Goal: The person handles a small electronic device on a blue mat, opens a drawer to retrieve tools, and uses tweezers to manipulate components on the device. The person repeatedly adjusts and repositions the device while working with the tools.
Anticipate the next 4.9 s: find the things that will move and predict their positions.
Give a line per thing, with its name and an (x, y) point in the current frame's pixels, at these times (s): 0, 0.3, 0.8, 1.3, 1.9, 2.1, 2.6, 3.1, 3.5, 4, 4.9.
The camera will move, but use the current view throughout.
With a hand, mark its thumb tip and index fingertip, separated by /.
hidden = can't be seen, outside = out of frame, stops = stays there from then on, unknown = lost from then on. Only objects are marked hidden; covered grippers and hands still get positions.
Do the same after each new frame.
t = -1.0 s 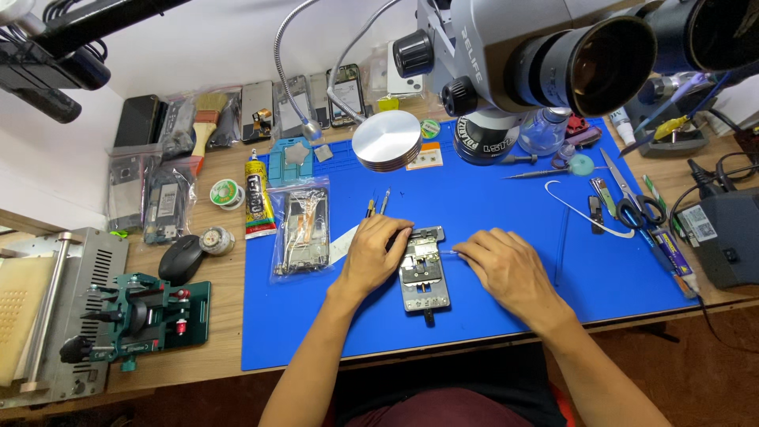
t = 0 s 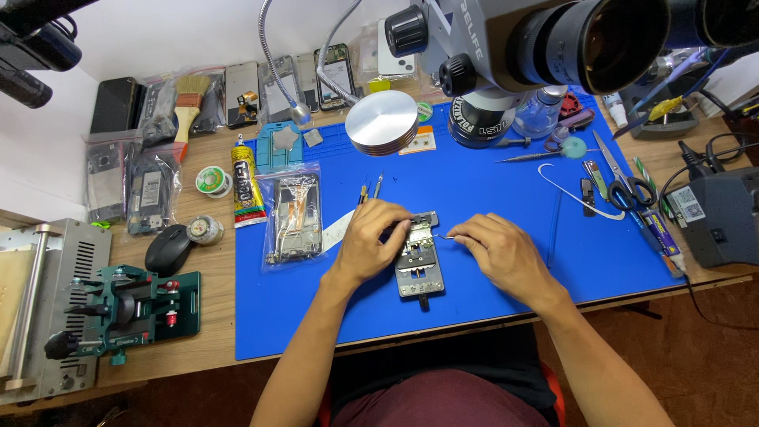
grey metal circuit board holder with phone board: (417, 257) (419, 259) (417, 256) (417, 256) (415, 254) (411, 255) (410, 271) stops
curved metal tweezers: (453, 240) (464, 239) (489, 232) (489, 209) (509, 213) (509, 213) (509, 213) (503, 206) (503, 207) (428, 246) (362, 239)
left hand: (409, 222)/(413, 219) (427, 232)/(425, 229) (388, 201)/(385, 215) (388, 202)/(378, 223) (359, 198)/(361, 192) (366, 201)/(368, 197) (356, 201)/(359, 195) (353, 207)/(354, 202) (350, 204)/(353, 198) (407, 224)/(416, 215) (378, 241)/(384, 237)
right hand: (454, 234)/(449, 238) (451, 233)/(443, 234) (468, 224)/(460, 221) (490, 215)/(487, 202) (408, 303)/(433, 234) (394, 296)/(428, 227) (399, 316)/(426, 252) (500, 219)/(506, 202) (503, 213)/(508, 207) (429, 239)/(418, 225) (427, 261)/(431, 220)

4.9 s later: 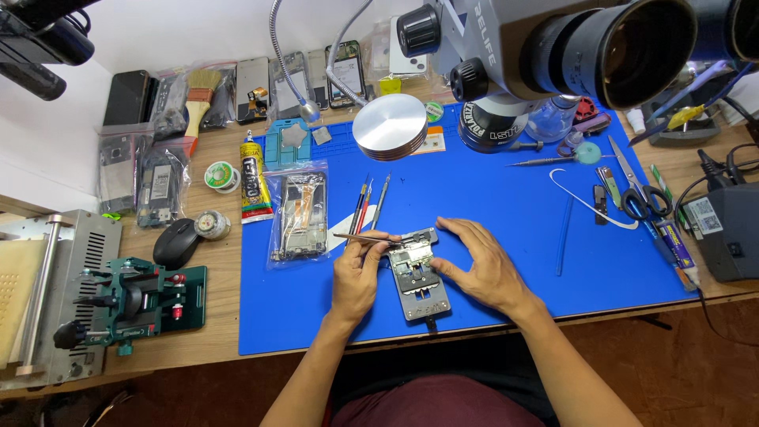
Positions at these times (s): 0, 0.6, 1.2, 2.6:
grey metal circuit board holder with phone board: (417, 278) (417, 277) (419, 256) (419, 239)
curved metal tweezers: (368, 238) (362, 237) (361, 239) (391, 245)
left hand: (384, 241)/(390, 238) (381, 241)/(386, 235) (380, 239)/(384, 234) (404, 248)/(410, 243)
right hand: (433, 263)/(438, 222) (412, 308)/(416, 218) (418, 298)/(454, 228) (416, 294)/(444, 218)

